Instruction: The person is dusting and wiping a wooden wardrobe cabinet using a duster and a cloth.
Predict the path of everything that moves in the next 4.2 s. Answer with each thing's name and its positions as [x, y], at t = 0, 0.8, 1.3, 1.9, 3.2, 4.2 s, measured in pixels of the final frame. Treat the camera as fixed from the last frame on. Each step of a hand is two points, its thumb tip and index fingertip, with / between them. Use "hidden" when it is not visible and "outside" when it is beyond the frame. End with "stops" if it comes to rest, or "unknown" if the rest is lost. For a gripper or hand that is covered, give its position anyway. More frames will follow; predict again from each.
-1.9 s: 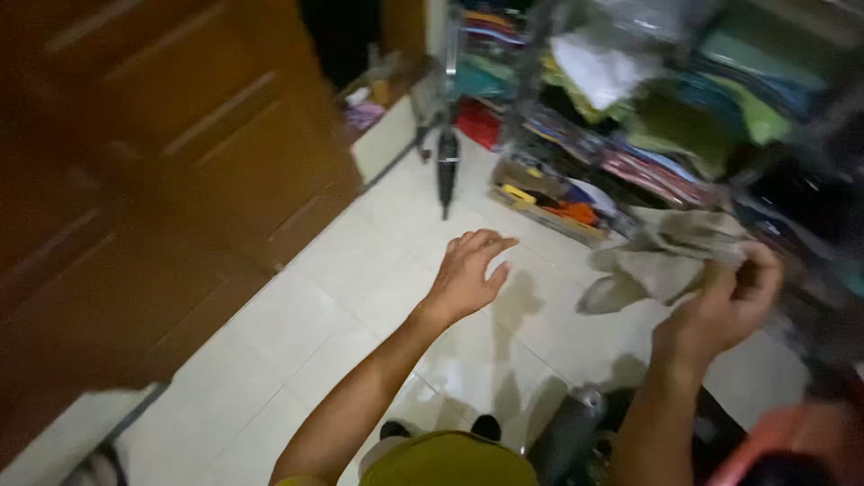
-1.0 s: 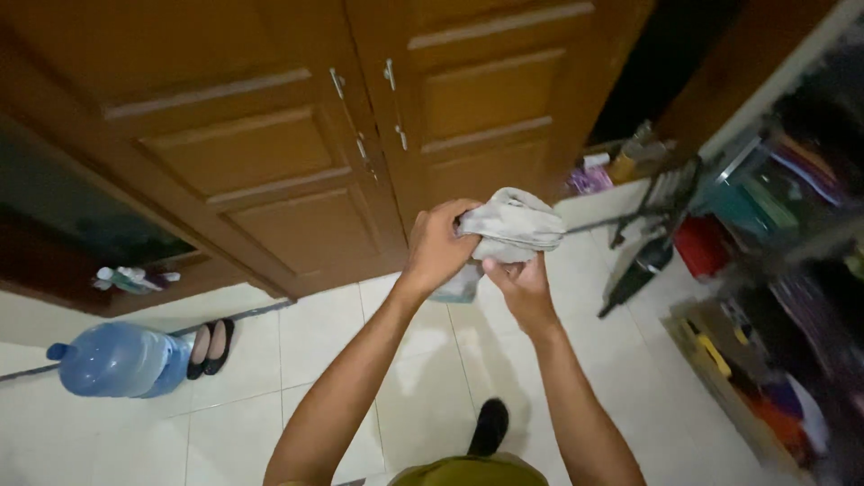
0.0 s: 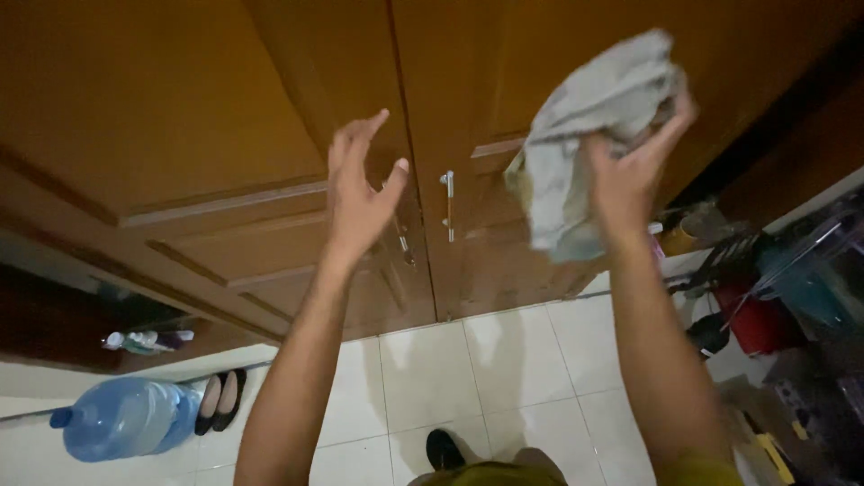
light grey cleaning cloth: [583, 142] [520, 39] [567, 292] [689, 471] outside [393, 311]
left hand: [400, 164]/[384, 114] [399, 95]/[353, 30] [570, 294]/[570, 257] [688, 471]/[700, 431] outside [385, 307]/[371, 280]
right hand: [591, 128]/[670, 80] [536, 27]/outside [583, 297]/[591, 251] outside outside [616, 257]/[612, 253]

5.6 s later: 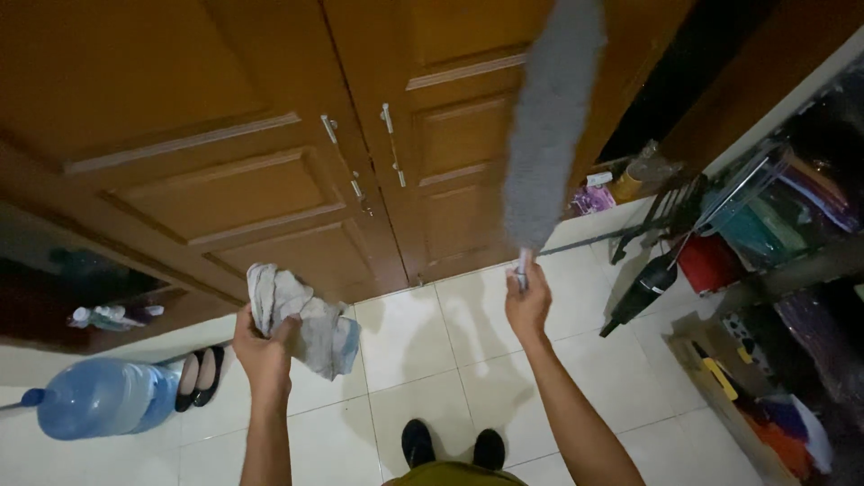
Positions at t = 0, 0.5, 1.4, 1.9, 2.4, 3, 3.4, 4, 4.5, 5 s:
light grey cleaning cloth: [305, 317] [290, 292] [258, 244] [309, 160] [335, 67] [356, 27] [359, 16] stops
grey fluffy duster: [548, 135] [462, 105] [463, 95] outside outside outside outside outside outside outside
left hand: [295, 317]/[272, 296] [277, 295]/[255, 279] [244, 232]/[227, 212] [294, 128]/[269, 100] [320, 5]/outside outside outside stops
right hand: [513, 274]/[532, 247] [504, 233]/[511, 212] [477, 231]/[483, 209] [475, 136]/[478, 122] [534, 166]/[537, 151] outside outside outside outside outside

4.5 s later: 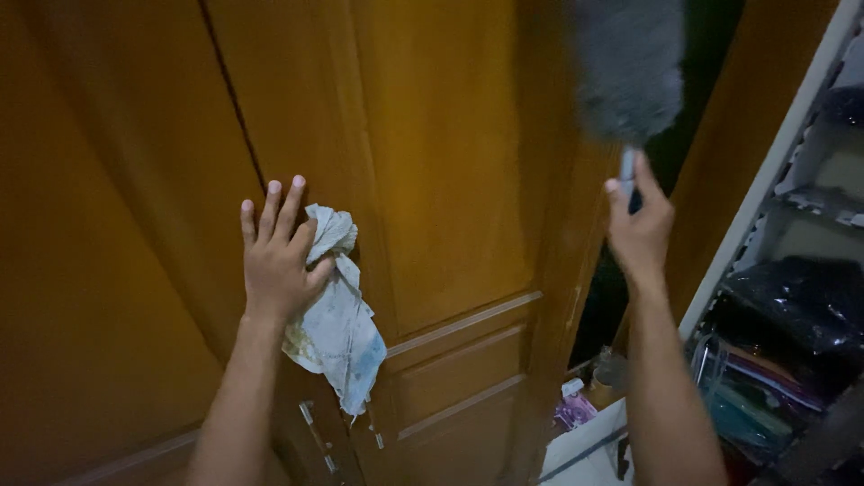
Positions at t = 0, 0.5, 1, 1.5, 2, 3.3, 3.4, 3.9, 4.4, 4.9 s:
light grey cleaning cloth: [336, 311] [335, 316] [331, 313] [299, 340] outside outside outside outside outside outside
grey fluffy duster: [628, 65] outside [674, 4] [519, 39] [276, 253] outside outside outside outside outside
left hand: [328, 255]/[314, 228] [328, 257]/[316, 231] [325, 255]/[313, 225] [282, 292]/[272, 263] [183, 463]/[169, 413] outside outside outside outside outside
right hand: [611, 176]/[639, 141] [651, 48]/outside [634, 100]/[666, 52] [494, 149]/[530, 98] [431, 357]/[417, 338] outside outside outside outside outside

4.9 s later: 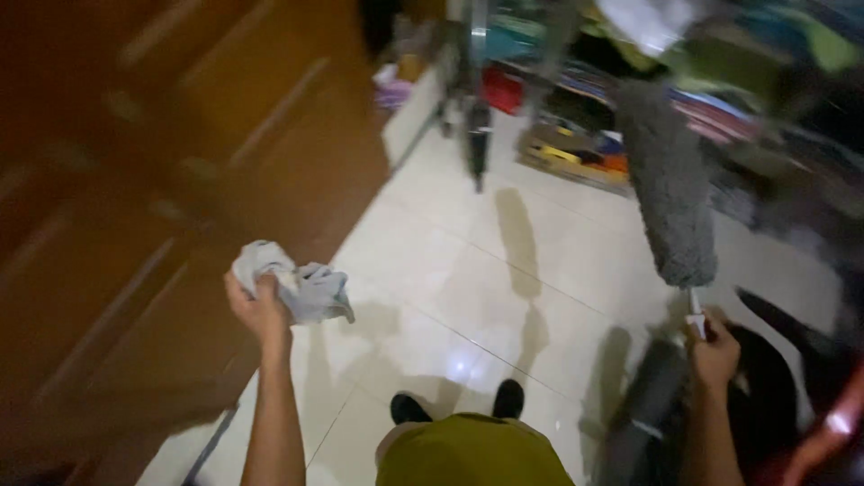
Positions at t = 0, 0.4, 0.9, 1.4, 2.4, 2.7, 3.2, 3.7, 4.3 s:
light grey cleaning cloth: [294, 283] [428, 238] [533, 225] [543, 226] [496, 233] [427, 185] outside outside outside
grey fluffy duster: [671, 192] outside outside outside hidden hidden hidden hidden hidden
left hand: [268, 275]/[255, 259] [400, 219]/[391, 194] [521, 211]/[518, 191] [542, 207]/[539, 187] [492, 209]/[477, 194] [354, 182]/[346, 168] outside outside outside
right hand: [685, 317]/[699, 306] [848, 439]/outside [859, 466]/outside outside [500, 222]/[499, 196] [456, 141]/[438, 140] outside outside outside

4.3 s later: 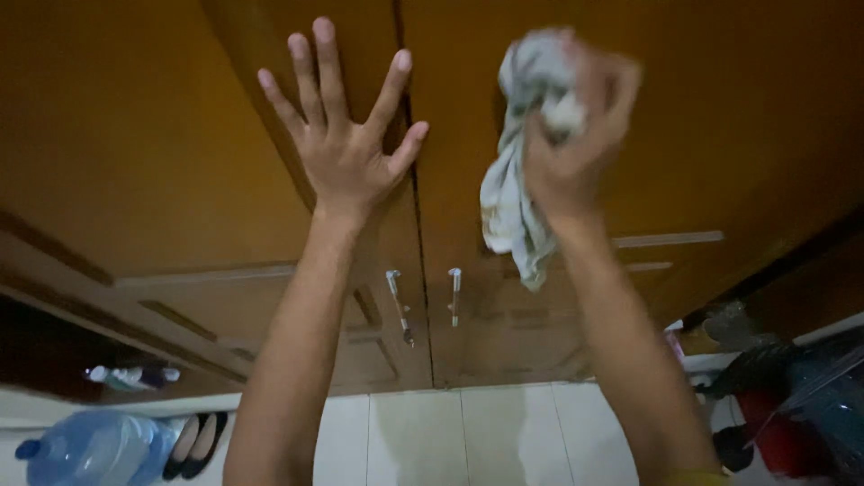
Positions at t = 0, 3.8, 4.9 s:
light grey cleaning cloth: [524, 149] [467, 343] [417, 305]
right hand: [537, 121]/[555, 67] [468, 332]/[494, 311] [440, 300]/[459, 290]

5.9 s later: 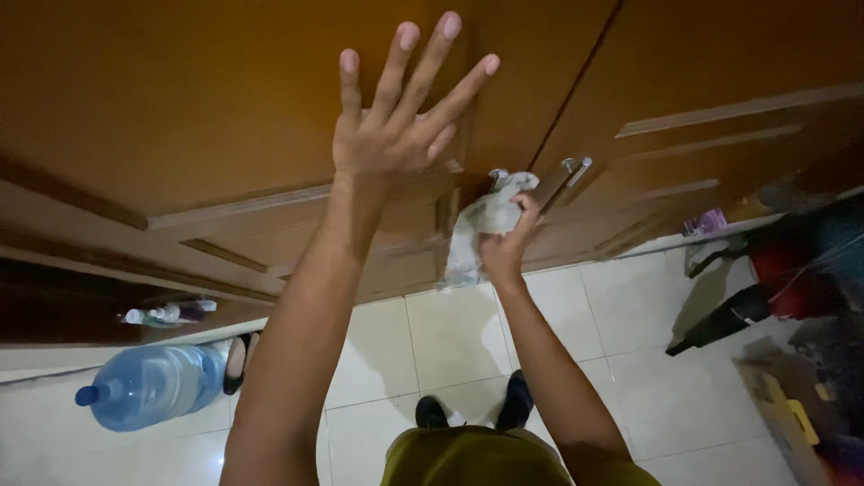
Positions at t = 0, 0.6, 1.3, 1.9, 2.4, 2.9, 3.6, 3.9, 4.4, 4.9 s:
light grey cleaning cloth: [486, 224] [483, 242] [524, 244] [604, 242] [728, 153] outside outside outside outside [729, 66]
left hand: [425, 98]/[479, 71] [416, 95]/[476, 65] [437, 100]/[482, 57] [449, 89]/[477, 38] [452, 109]/[456, 64] [460, 108]/[462, 63] [468, 103]/[471, 54] [465, 100]/[464, 45] [473, 105]/[458, 46] [477, 105]/[456, 43]
right hand: [490, 216]/[515, 196] [482, 235]/[506, 218] [544, 222]/[567, 209] [622, 223]/[654, 203] [746, 153]/[794, 96] unknown

